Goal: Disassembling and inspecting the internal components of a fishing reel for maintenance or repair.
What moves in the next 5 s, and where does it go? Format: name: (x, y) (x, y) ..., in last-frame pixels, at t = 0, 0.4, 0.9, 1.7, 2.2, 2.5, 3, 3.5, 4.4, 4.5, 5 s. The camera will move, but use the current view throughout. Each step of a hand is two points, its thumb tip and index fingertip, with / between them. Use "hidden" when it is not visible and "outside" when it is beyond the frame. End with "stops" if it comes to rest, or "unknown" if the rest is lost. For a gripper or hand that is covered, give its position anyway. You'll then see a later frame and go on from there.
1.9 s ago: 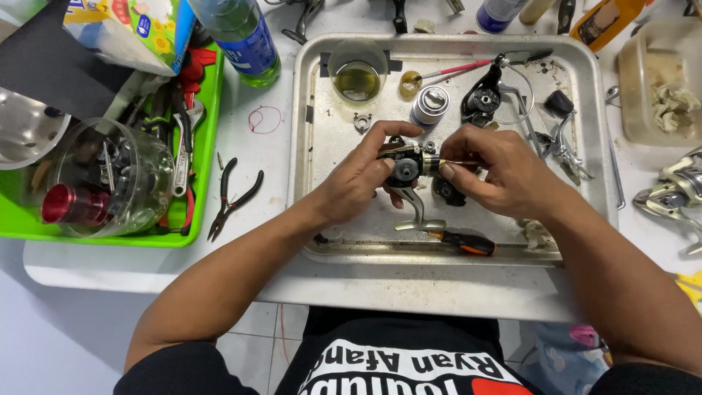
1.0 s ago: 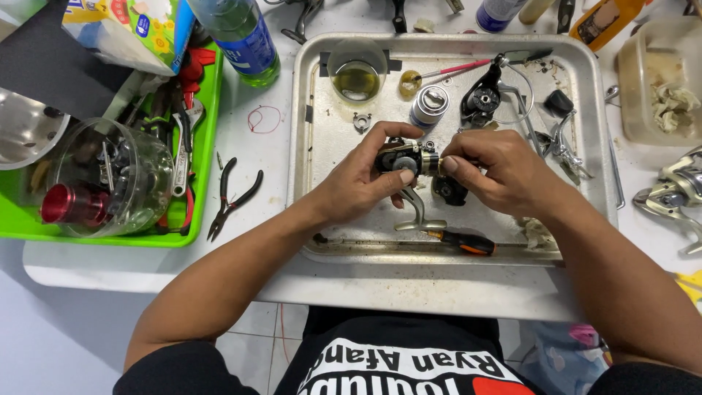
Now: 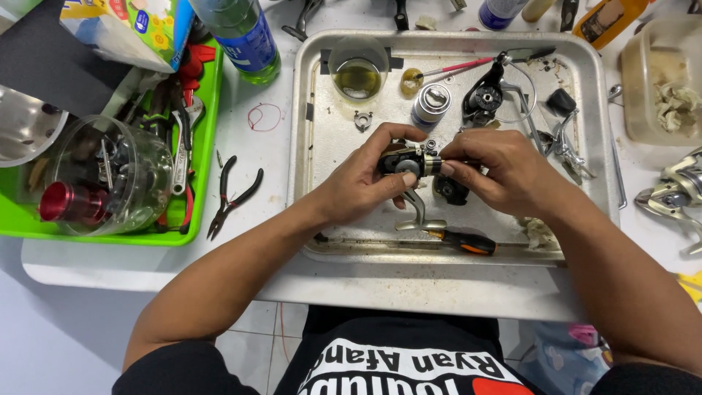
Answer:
fishing reel body with shaft and silver foot: (407, 169) (408, 169) (408, 168) (408, 167) (406, 166) (407, 166) (408, 168) (396, 151) (369, 127) (365, 126) (337, 102)
left hand: (411, 178)/(423, 137) (412, 179)/(423, 138) (413, 178)/(423, 140) (411, 176)/(423, 142) (410, 173)/(421, 140) (411, 174)/(423, 140) (411, 175)/(423, 143) (397, 153)/(404, 127) (355, 116)/(364, 100) (350, 112)/(358, 98) (321, 91)/(334, 63)
right hand: (443, 162)/(439, 165) (440, 159)/(451, 178) (446, 162)/(445, 173) (446, 165)/(448, 169) (444, 163)/(447, 175) (444, 170)/(449, 172) (447, 165)/(449, 177) (489, 120)/(471, 111) (512, 111)/(496, 66) (505, 109)/(496, 77) (495, 103)/(495, 111)

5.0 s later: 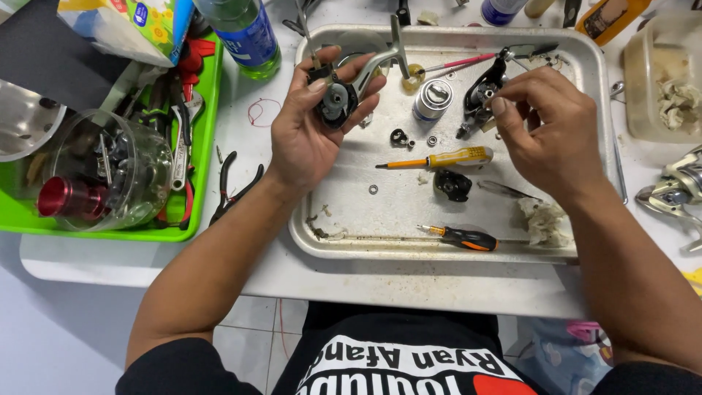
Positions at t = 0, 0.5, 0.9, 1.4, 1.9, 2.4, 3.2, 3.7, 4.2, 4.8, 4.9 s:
fishing reel body with shaft and silver foot: (339, 97) (294, 75) (272, 72) (299, 86) (328, 103) (375, 134) (369, 135) (355, 129) (376, 134) stops
reel side cover plate: (452, 184) (452, 184) (452, 184) (452, 184) (451, 185) (453, 182) (417, 163) (405, 140) (383, 147) stops
left hand: (323, 85)/(336, 57) (263, 64)/(287, 25) (236, 60)/(260, 16) (273, 76)/(292, 34) (314, 101)/(328, 57) (401, 155)/(395, 109) (401, 149)/(383, 102) (387, 135)/(366, 100) (352, 143)/(379, 101) (380, 148)/(386, 108) (378, 144)/(384, 106)
right hand: (498, 98)/(498, 106) (567, 170)/(580, 162) (550, 233)/(563, 230) (471, 218)/(480, 172) (455, 208)/(461, 170) (473, 198)/(434, 176) (433, 169)/(425, 145) (395, 156)/(420, 115) (372, 163)/(404, 122) (376, 164)/(403, 126) (375, 170)/(413, 122)

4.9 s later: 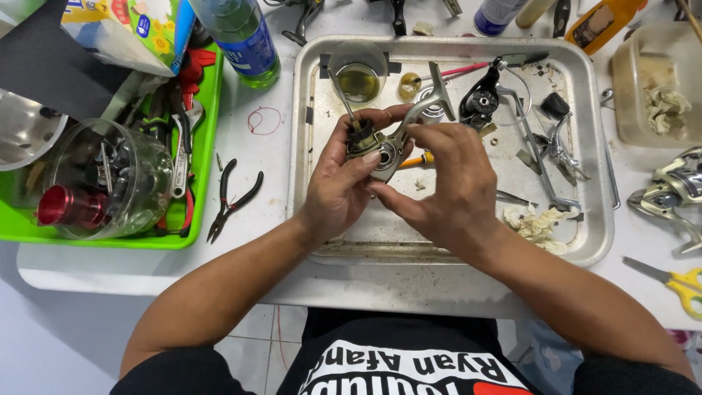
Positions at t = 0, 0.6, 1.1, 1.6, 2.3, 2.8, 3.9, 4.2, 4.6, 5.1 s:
fishing reel body with shaft and silver foot: (374, 144) (381, 148) (382, 148) (383, 147) (391, 143) (401, 138) (390, 139) (394, 143) (396, 140) (402, 140)
reel side cover plate: (385, 157) (384, 162) (385, 163) (384, 161) (391, 159) (402, 154) (393, 154) stops
left hand: (377, 151)/(382, 114) (378, 161)/(395, 113) (377, 163)/(395, 119) (377, 164)/(401, 117) (399, 171)/(402, 113) (397, 160)/(404, 111) (407, 167)/(399, 121) (415, 171)/(396, 125) (408, 169)/(390, 124) (407, 171)/(391, 135)
right hand: (373, 176)/(411, 129) (391, 170)/(399, 178) (401, 174)/(398, 180) (405, 157)/(394, 175) (408, 156)/(404, 159) (422, 147)/(413, 135) (404, 166)/(419, 151) (412, 155)/(419, 156) (418, 153)/(422, 154) (401, 158)/(404, 156)

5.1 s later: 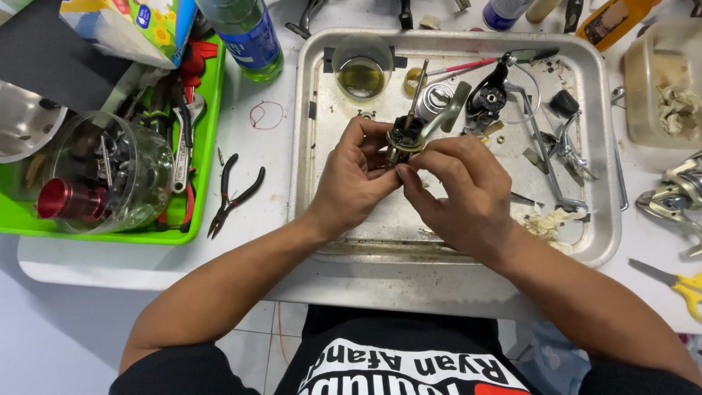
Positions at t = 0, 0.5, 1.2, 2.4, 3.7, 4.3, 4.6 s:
fishing reel body with shaft and silver foot: (408, 138) (410, 139) (409, 139) (406, 131) (396, 148) stops
reel side cover plate: (399, 156) (397, 157) (396, 154) (403, 134) (386, 139) (391, 146) (389, 144)
left hand: (412, 169)/(396, 132) (414, 173)/(399, 137) (411, 169)/(396, 140) (395, 145)/(392, 132) (398, 151)/(396, 137) (405, 166)/(404, 142) (401, 164)/(403, 141)
right hand: (407, 156)/(410, 154) (409, 152)/(408, 159) (406, 154)/(401, 160) (417, 153)/(420, 133) (435, 146)/(442, 138) (443, 146)/(441, 170) (440, 151)/(436, 152)

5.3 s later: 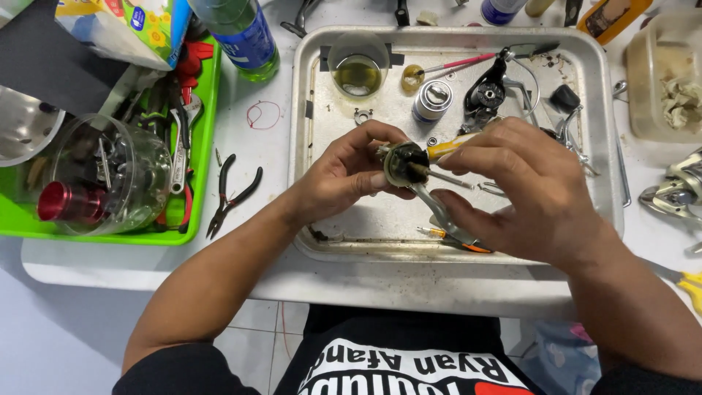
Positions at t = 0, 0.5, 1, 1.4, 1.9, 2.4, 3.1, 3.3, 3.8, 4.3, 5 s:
fishing reel body with shaft and silver foot: (404, 167) (410, 177) (401, 160) (401, 159) (402, 156) (365, 103) (401, 164) (402, 160) (378, 140) (357, 123) (329, 107)
reel side cover plate: hidden hidden (388, 159) (386, 157) (388, 154) (368, 117) (379, 132) (382, 136) (390, 147) (369, 131) (342, 108)
yellow-handled screwdriver: (446, 148) (446, 148) (446, 148) (446, 148) (446, 148) (446, 148) (446, 148) (446, 148) (446, 148) (436, 151) (454, 121)
left hand: (385, 179)/(405, 145) (395, 196)/(409, 159) (404, 183)/(404, 143) (403, 181)/(404, 144) (407, 177)/(406, 144) (355, 115)/(372, 78) (415, 188)/(405, 142) (417, 185)/(407, 139) (400, 165)/(374, 134) (380, 144)/(381, 95) (359, 120)/(334, 55)
right hand: (431, 191)/(446, 159) (429, 192)/(440, 183) (444, 156)/(449, 151) (444, 161)/(449, 156) (445, 168)/(450, 152) (481, 112)/(484, 93) (450, 162)/(464, 104) (431, 179)/(458, 110) (467, 125)/(519, 72) (450, 157)/(452, 125) (467, 141)/(473, 108)

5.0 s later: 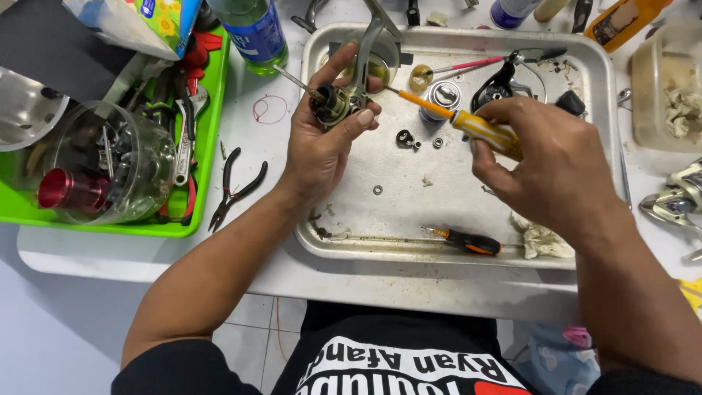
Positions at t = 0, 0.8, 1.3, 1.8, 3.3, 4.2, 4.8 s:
fishing reel body with shaft and silver foot: (341, 103) (351, 111) (353, 112) (356, 113) (366, 117) (367, 119) (362, 114)
reel side cover plate: (354, 105) (365, 112) (366, 114) (370, 115) (379, 119) (379, 121) (375, 115)
yellow-handled screwdriver: (465, 122) (448, 133) (442, 139) (445, 138) (453, 133) (448, 142) (441, 140)
left hand: (371, 118)/(348, 51) (382, 120)/(365, 61) (383, 120)/(365, 60) (384, 123)/(369, 64) (389, 132)/(382, 70) (389, 132)/(381, 69) (386, 123)/(378, 58)
right hand: (477, 143)/(485, 110) (461, 151)/(469, 128) (445, 146)/(455, 148) (430, 159)/(456, 114) (455, 119)/(459, 134) (449, 123)/(445, 151) (436, 156)/(453, 128)

